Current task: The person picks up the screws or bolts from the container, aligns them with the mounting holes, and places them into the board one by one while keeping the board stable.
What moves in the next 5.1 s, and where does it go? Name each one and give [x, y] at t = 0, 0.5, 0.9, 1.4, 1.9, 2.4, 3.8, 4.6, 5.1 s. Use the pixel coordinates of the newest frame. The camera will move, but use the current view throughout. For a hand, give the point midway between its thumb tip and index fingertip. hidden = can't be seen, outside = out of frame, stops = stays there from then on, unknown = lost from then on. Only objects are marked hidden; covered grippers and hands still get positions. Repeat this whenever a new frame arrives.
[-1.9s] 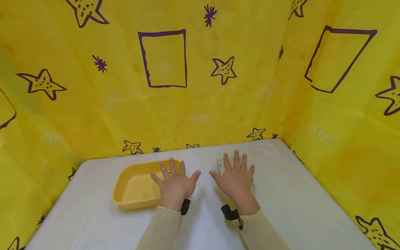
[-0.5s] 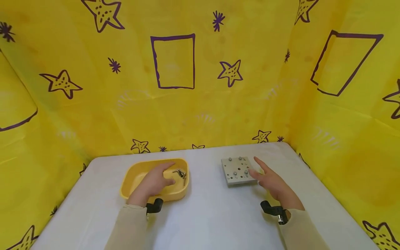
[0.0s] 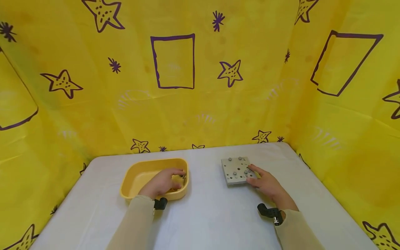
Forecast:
thin silver screw: hidden hidden hidden hidden hidden hidden [186, 162] [218, 163] [219, 165]
left hand: [181, 182] [181, 184] [181, 185] [181, 185] [181, 187] [179, 189] [182, 162] [213, 160] [216, 164]

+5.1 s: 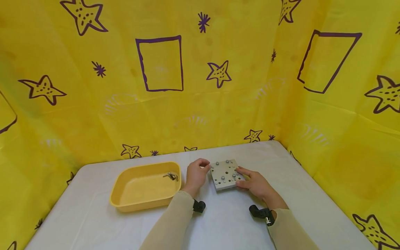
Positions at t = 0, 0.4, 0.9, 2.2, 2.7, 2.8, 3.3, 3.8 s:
left hand: [208, 166] [208, 168] [208, 167] [179, 167] [174, 178] [174, 178] [174, 183] [174, 184]

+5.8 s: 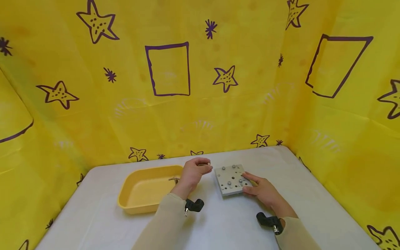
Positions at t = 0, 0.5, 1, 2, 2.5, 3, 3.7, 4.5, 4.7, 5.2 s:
thick silver bolt: [209, 165] [224, 170] [231, 173] [233, 176] stops
left hand: [209, 165] [224, 172] [230, 174] [230, 178] [226, 172] [190, 162] [173, 184] [173, 189] stops

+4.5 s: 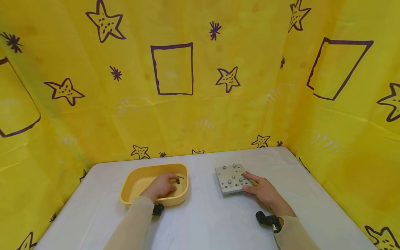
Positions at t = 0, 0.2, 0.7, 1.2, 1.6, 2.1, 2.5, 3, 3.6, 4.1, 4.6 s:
small silver screw: hidden hidden hidden [170, 177] [172, 172] [198, 166] [215, 172] [222, 179] [222, 180] stops
left hand: [174, 186] [174, 187] [172, 187] [169, 178] [171, 171] [197, 167] [213, 170] [220, 178] stops

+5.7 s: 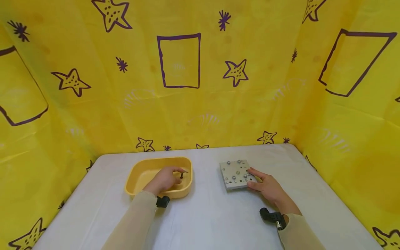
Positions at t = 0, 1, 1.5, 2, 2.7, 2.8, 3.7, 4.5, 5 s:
black screw: [181, 176] [181, 179] [180, 179] [180, 178] [180, 168] [179, 166] [208, 164] [229, 177] [230, 180]
left hand: [180, 179] [178, 181] [178, 180] [178, 181] [179, 170] [178, 167] [206, 163] [228, 176] [230, 179]

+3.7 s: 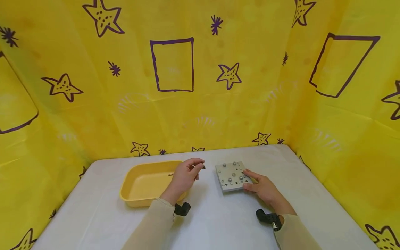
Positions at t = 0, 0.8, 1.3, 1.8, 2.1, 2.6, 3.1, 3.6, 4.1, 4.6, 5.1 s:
black screw: [204, 167] [225, 179] [226, 182] stops
left hand: [202, 165] [224, 178] [225, 181] [225, 182] [224, 181] [187, 165] [180, 178] [181, 183] [180, 184] [180, 183] [178, 173]

